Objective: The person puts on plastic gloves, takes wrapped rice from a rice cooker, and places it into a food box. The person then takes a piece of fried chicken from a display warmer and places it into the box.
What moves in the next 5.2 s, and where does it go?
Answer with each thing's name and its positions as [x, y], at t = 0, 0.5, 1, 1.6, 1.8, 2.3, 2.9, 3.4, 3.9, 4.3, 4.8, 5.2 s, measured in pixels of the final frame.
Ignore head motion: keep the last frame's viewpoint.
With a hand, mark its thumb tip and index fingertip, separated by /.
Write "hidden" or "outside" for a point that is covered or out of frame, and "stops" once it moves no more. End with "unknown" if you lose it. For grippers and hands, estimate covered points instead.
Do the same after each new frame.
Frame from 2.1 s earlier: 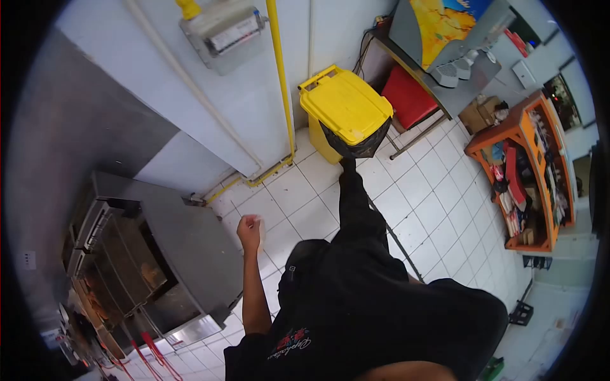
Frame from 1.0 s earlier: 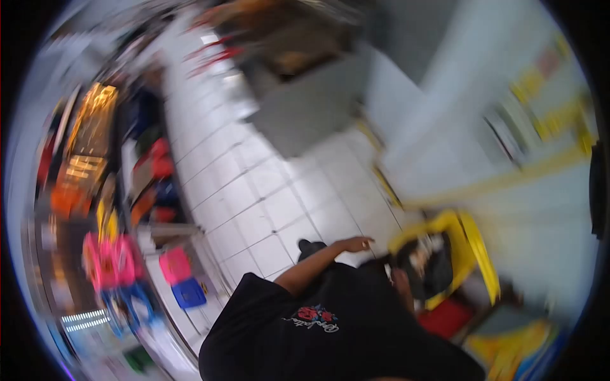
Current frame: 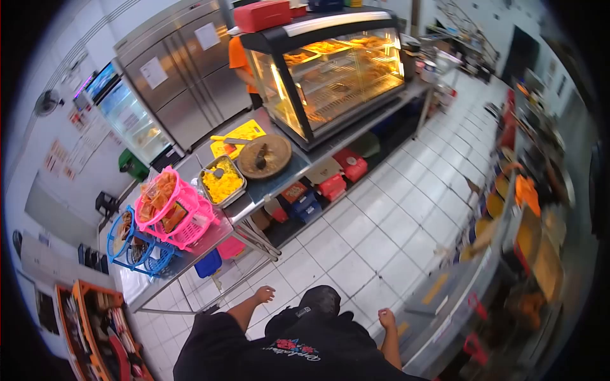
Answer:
clear plastic glove: hidden hidden hidden hidden hidden [396, 71] [439, 93] [448, 69] [447, 69] [444, 70] stops
left hand: [273, 291]/[276, 291] [309, 235]/[309, 236] [376, 131]/[375, 138] [421, 104]/[419, 108] [420, 105]/[417, 107] [428, 114]/[425, 116] [436, 93]/[433, 92] [434, 56]/[432, 55] [423, 66]/[423, 56] [423, 62]/[419, 53] [424, 59]/[417, 49] [423, 62]/[417, 54]
right hand: [377, 313]/[379, 311] [400, 183]/[395, 182] [415, 84]/[413, 82] [398, 82]/[397, 81] [396, 77]/[395, 77] [397, 71]/[398, 71] [434, 86]/[434, 88] [450, 68]/[449, 68] [448, 68]/[448, 69] [444, 68]/[444, 69] stops

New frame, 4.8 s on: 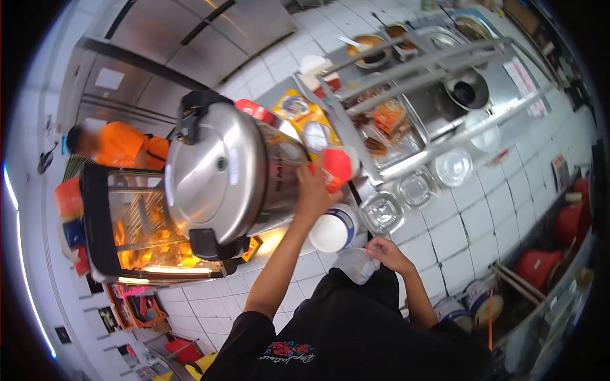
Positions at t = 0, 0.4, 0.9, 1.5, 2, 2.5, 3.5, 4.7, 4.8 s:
clear plastic glove: [356, 265] [348, 270] [334, 284] [264, 317] [218, 358] [192, 345] [192, 324] [468, 306] [484, 303]
red paper food box: [337, 168] [338, 172] [322, 175] [231, 346] [235, 375] [207, 357] [209, 343] [447, 280] [474, 274]
left hand: [338, 192]/[322, 151] [338, 193]/[325, 162] [304, 209]/[302, 204] [223, 361]/[230, 356] [225, 374]/outside [195, 353]/[197, 353] [200, 335]/[202, 334] [474, 302]/[472, 294] [494, 299]/[493, 292]
right hand: [367, 252]/[368, 251] [360, 258]/[362, 255] [345, 272]/[346, 269] [246, 309]/[246, 302] [208, 355]/[208, 353] [187, 342]/[188, 339] [202, 334]/[198, 331] [468, 313]/[470, 307] [485, 310]/[486, 302]

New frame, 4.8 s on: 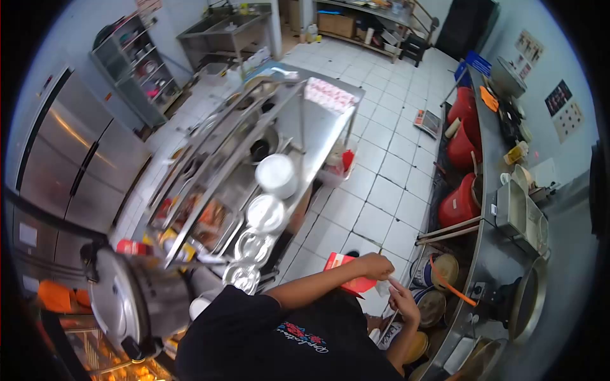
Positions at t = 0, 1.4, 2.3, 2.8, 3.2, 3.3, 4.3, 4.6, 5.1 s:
clear plastic glove: [383, 287] [401, 26] hidden hidden hidden hidden hidden hidden hidden
red paper food box: [351, 274] [400, 37] [319, 8] [267, 9] [228, 20] [222, 22] [177, 39] [177, 40] [172, 46]
left hand: [387, 277]/[382, 273] [410, 34]/[407, 35] [311, 5]/[310, 6] [255, 8]/[254, 9] [217, 21]/[218, 23] [213, 23]/[214, 24] [171, 42]/[172, 42] [168, 44]/[170, 44] [165, 49]/[165, 52]
right hand: [391, 289]/[389, 283] [407, 23]/[398, 24] outside outside/[256, 1] [220, 15]/[216, 17] [216, 17]/[211, 19] [221, 15]/[220, 15] [222, 15]/[221, 16] [166, 39]/[164, 45]

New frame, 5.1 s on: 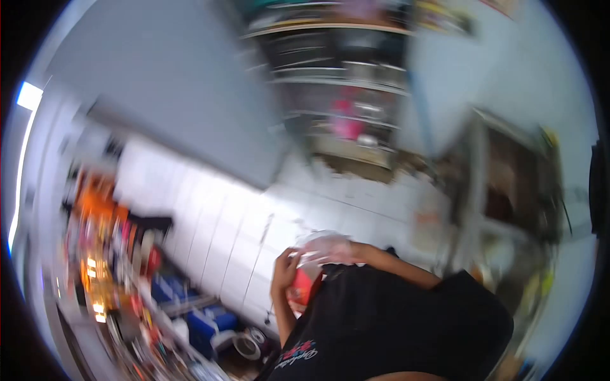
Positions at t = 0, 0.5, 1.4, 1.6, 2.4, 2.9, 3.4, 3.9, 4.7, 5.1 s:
red paper food box: [301, 286] [233, 301] [141, 269] [126, 263] [100, 230] [99, 232] [95, 230] [97, 235] [102, 231] [102, 217]
left hand: [300, 256]/[300, 252] [213, 275]/[220, 273] [133, 271]/[136, 270] [120, 264]/[123, 266] [99, 230]/[99, 233] [98, 233]/[99, 234] [95, 233]/[95, 234] [94, 243]/[96, 248] [101, 242]/[102, 243] [102, 221]/[102, 224]
right hand: [323, 250]/[306, 250] [211, 265]/[217, 271] [129, 250]/[127, 254] [112, 248]/[113, 251] [100, 232]/[101, 235] [99, 239]/[100, 241] [96, 243]/[95, 246] [90, 239]/[88, 245] [91, 232]/[94, 239] [101, 232]/[102, 238]

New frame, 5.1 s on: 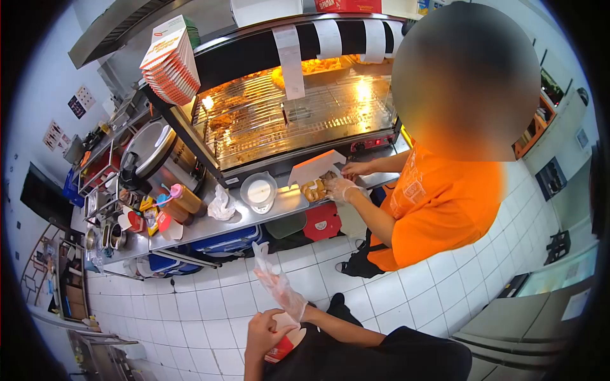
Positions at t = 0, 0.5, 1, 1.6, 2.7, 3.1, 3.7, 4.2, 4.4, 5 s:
red paper food box: [284, 342] [292, 369] outside [275, 367] [151, 287] [136, 241] [125, 232] [137, 237] [131, 232] [129, 225]
steel rice cooker lid: [148, 150] [148, 150] [148, 150] [148, 150] [148, 150] [148, 150] [148, 150] [148, 150] [148, 150] [121, 109]
left hand: [286, 322]/[278, 316] [292, 348]/[290, 346] [303, 370]/[300, 367] [277, 350]/[273, 348] [155, 266]/[157, 264] [137, 231]/[138, 226] [122, 221]/[128, 219] [128, 238]/[140, 230] [123, 240]/[134, 231] [126, 235]/[132, 228]
right hand: [266, 287]/[257, 271] [277, 316]/[274, 297] [283, 350]/[280, 332] [253, 336]/[243, 316] [148, 217]/[151, 202] [135, 188]/[141, 183] [139, 190]/[145, 188] [126, 191]/[132, 188] [124, 190]/[128, 186] [103, 102]/[103, 100]

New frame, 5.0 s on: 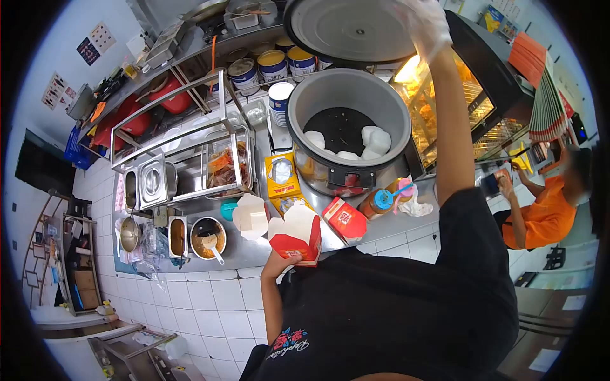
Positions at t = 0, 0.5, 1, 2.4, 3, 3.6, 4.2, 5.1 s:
red paper food box: [295, 236] [313, 223] [303, 224] [336, 232] [339, 235] [309, 242] [304, 238] [296, 234]
white wrapped rice portion: [315, 140] [315, 140] [315, 140] [333, 230] [338, 236] [342, 241] [325, 242] [313, 239]
left hand: [301, 257]/[295, 239] [323, 253]/[311, 228] [313, 249]/[301, 228] [330, 244]/[303, 202] [340, 251]/[314, 207] [309, 261]/[291, 240] [296, 254]/[278, 238] [294, 225]/[315, 219]
right hand: [411, 5]/outside [362, 157]/[363, 155] [356, 156]/[360, 156] [346, 231]/[331, 212] [338, 238]/[335, 231] [349, 235]/[334, 215] [329, 230]/[314, 226] [308, 248]/[310, 225]

